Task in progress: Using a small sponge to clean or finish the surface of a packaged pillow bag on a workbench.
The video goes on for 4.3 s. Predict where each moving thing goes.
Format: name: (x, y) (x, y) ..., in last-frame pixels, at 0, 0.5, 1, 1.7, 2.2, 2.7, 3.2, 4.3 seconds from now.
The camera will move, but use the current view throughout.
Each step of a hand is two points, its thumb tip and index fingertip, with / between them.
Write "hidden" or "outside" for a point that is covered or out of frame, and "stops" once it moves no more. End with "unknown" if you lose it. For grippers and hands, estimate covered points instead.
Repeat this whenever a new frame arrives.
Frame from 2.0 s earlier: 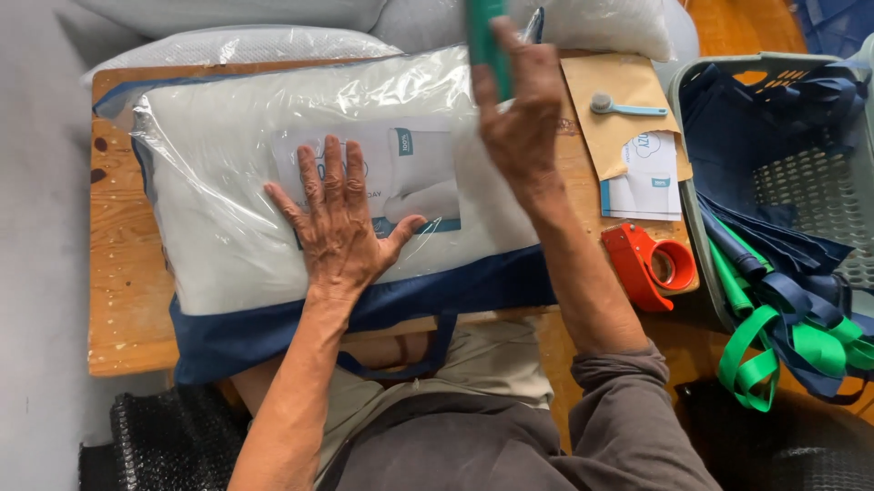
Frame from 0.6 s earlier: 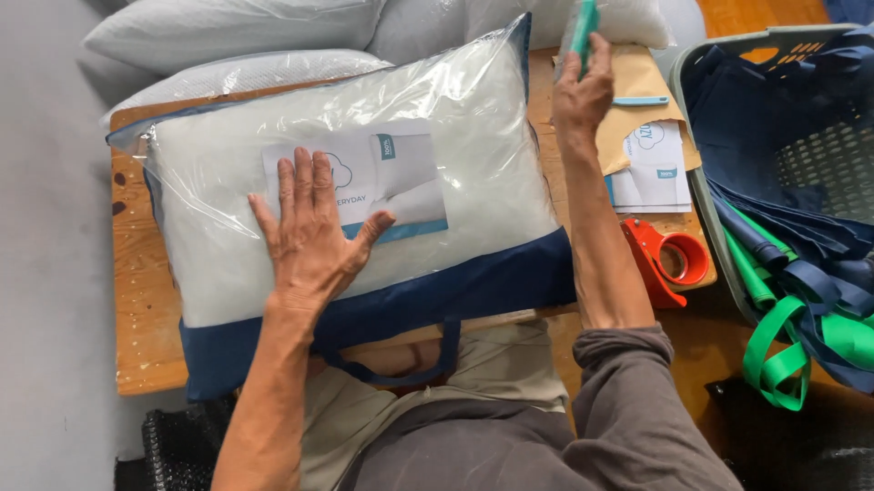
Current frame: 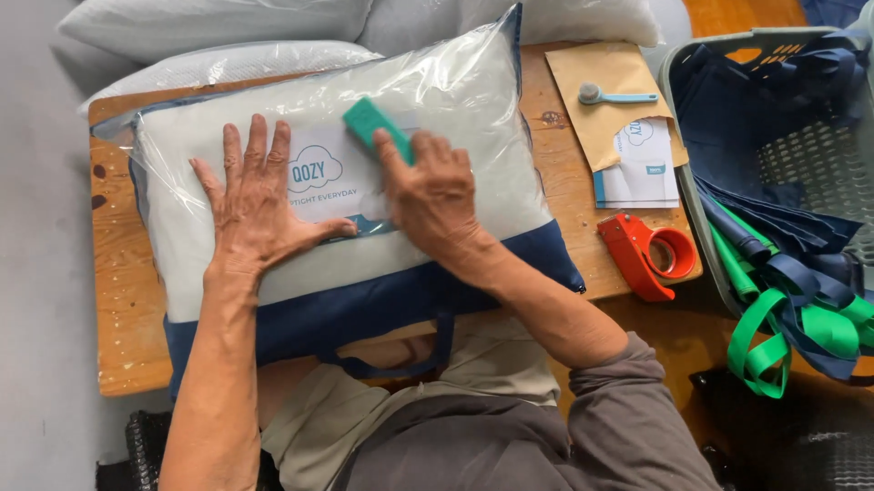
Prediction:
teal cleaning brush (sponge block): (378, 131) (508, 98) (383, 123) (515, 136) (360, 168) (501, 135) (522, 143) (494, 126)
left hand: (350, 234)/(279, 124) (353, 223)/(281, 116) (308, 207)/(279, 121) (344, 206)/(282, 120) (277, 202)/(277, 123) (346, 207)/(280, 119) (364, 218)/(307, 138) (367, 243)/(300, 143)
right hand: (394, 164)/(383, 126) (507, 117)/(515, 104) (392, 167)/(389, 122) (515, 154)/(518, 144) (363, 211)/(368, 164) (497, 156)/(513, 126) (526, 160)/(527, 150) (490, 147)/(506, 120)

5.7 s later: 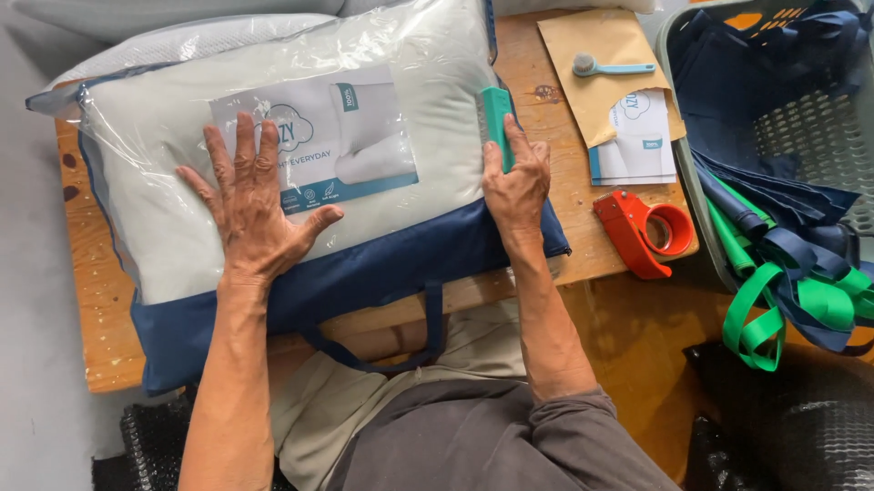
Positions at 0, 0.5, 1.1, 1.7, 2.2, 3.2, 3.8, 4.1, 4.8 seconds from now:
teal cleaning brush (sponge block): (497, 127) (544, 131) (411, 180) (496, 144) (541, 207) (518, 157) (540, 167) (323, 256) (356, 261)
left hand: (343, 212)/(267, 124) (339, 226)/(270, 131) (346, 274)/(265, 153) (354, 272)/(270, 154) (355, 269)/(271, 155) (349, 245)/(271, 145) (346, 256)/(266, 135) (327, 257)/(265, 138) (328, 266)/(265, 136)
right hand: (490, 146)/(512, 116) (534, 149)/(568, 118) (418, 217)/(410, 175) (490, 167)/(511, 128) (541, 219)/(551, 196) (511, 179)/(531, 133) (516, 190)/(576, 148) (339, 276)/(339, 235) (370, 274)/(374, 251)

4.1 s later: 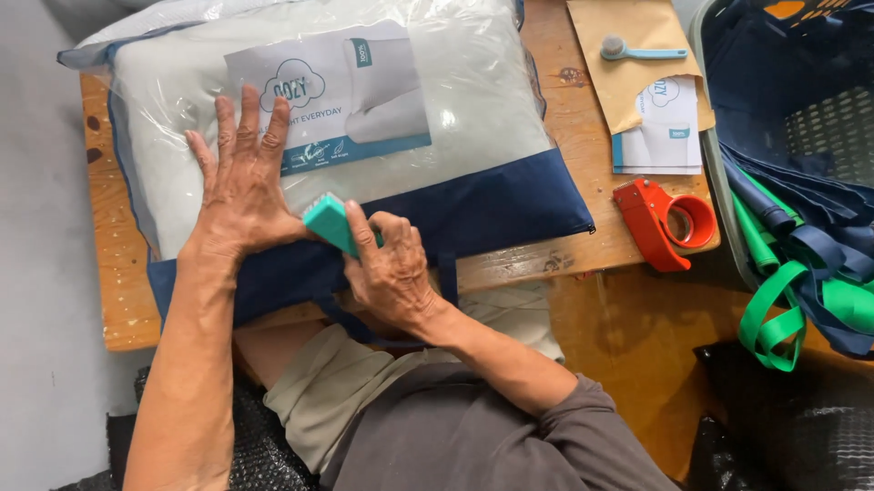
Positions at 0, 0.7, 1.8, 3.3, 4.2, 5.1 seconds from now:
teal cleaning brush (sponge block): (336, 226) (368, 234) (532, 182) (537, 160) (560, 177) (580, 192)
left hand: (340, 228)/(283, 103) (340, 237)/(283, 101) (341, 240)/(288, 104) (385, 218)/(316, 91) (383, 219)/(314, 97) (380, 223)/(312, 104)
right hand: (350, 248)/(353, 204) (381, 248)/(386, 224) (515, 201)/(565, 167) (522, 178)/(558, 137) (566, 192)/(569, 160) (575, 203)/(600, 172)

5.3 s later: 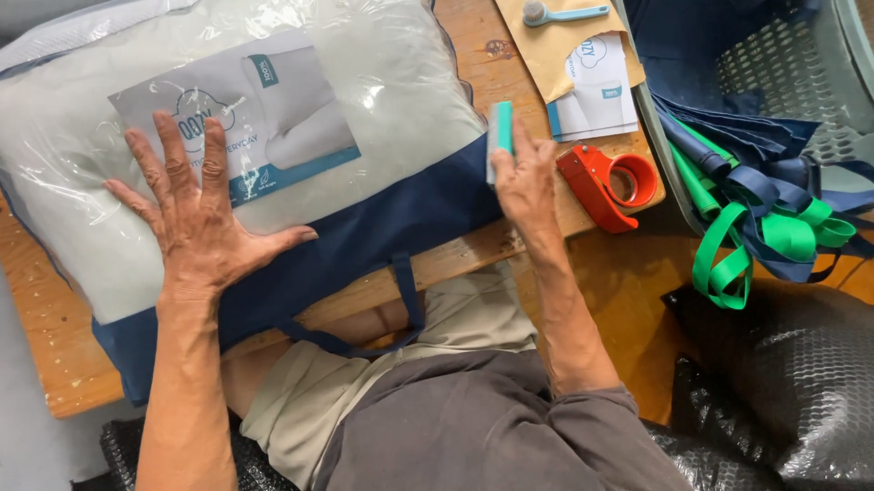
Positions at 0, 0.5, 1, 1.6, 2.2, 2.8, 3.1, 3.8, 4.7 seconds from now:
teal cleaning brush (sponge block): (500, 138) (475, 181) (523, 189) (450, 223) (403, 237) (323, 279) (296, 263) (289, 337) (74, 303)
pillow in clear and navy QOZY bag: (249, 164) (249, 164) (249, 164) (249, 164) (249, 164) (249, 164) (249, 164) (249, 164) (238, 147)
left hand: (317, 236)/(212, 123) (317, 235)/(213, 122) (313, 238)/(209, 124) (318, 230)/(214, 117) (309, 211)/(215, 114) (266, 189)/(212, 118) (253, 185)/(213, 113) (253, 184)/(209, 105) (55, 272)/(59, 272)
right hand: (498, 150)/(519, 110) (457, 204)/(516, 157) (512, 194)/(557, 153) (454, 224)/(447, 213) (441, 229)/(407, 224) (348, 279)/(321, 267) (340, 264)/(297, 247) (317, 346)/(268, 316) (415, 84)/(448, 56)

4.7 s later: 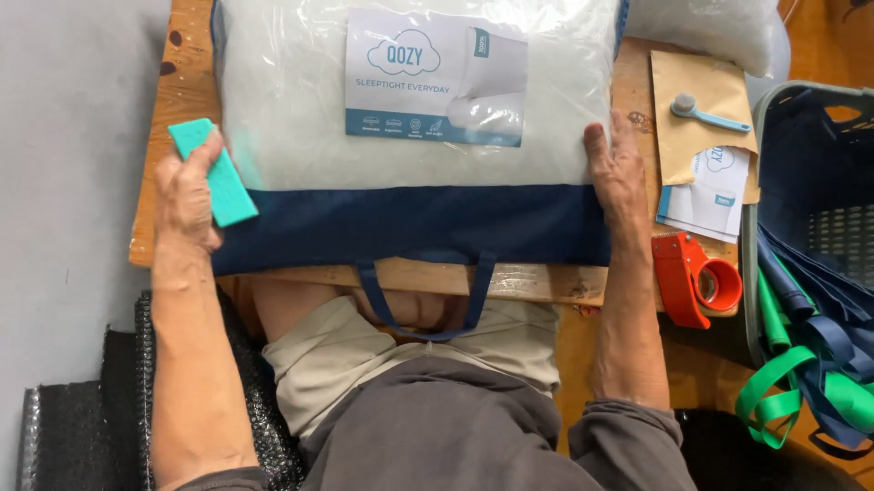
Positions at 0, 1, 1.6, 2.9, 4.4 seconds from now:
teal cleaning brush (sponge block): (214, 172) (476, 85) (378, 80) (367, 112) (397, 163)
pillow in clear and navy QOZY bag: (417, 106) (451, 130) stops
left hand: (218, 139)/(216, 141) (494, 91)/(466, 69) (399, 101)/(379, 48) (382, 139)/(363, 82) (406, 187)/(398, 146)
right hand: (594, 121)/(617, 110) (528, 108)/(554, 71) (529, 115)/(550, 76) (540, 113)/(551, 75) (552, 106)/(552, 71)

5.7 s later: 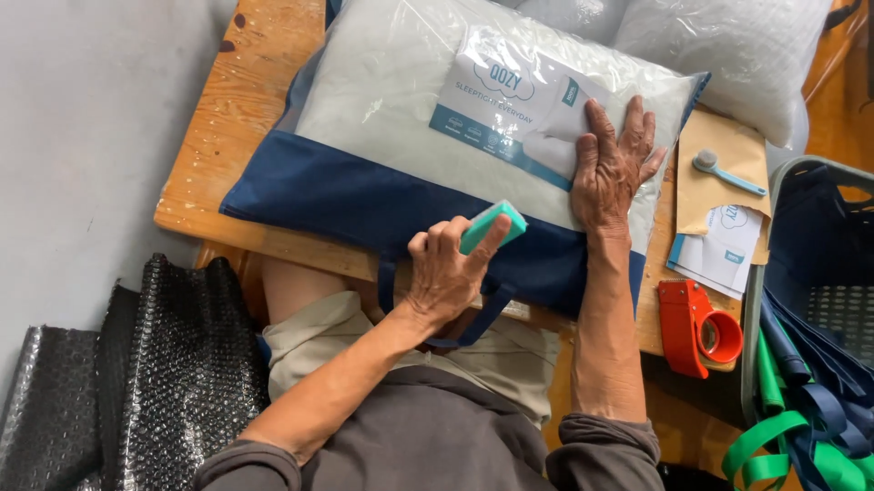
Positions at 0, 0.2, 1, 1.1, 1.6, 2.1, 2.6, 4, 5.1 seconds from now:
teal cleaning brush (sponge block): (492, 229) (384, 189) (277, 195) (271, 194) (300, 164) (273, 127) (224, 145) (525, 100) (321, 75)
left hand: (487, 251)/(503, 222) (397, 209)/(368, 173) (306, 197)/(244, 186) (303, 197)/(235, 188) (327, 176)/(270, 149) (293, 134)/(239, 96) (244, 157)/(186, 130) (534, 136)/(533, 68) (324, 81)/(333, 79)

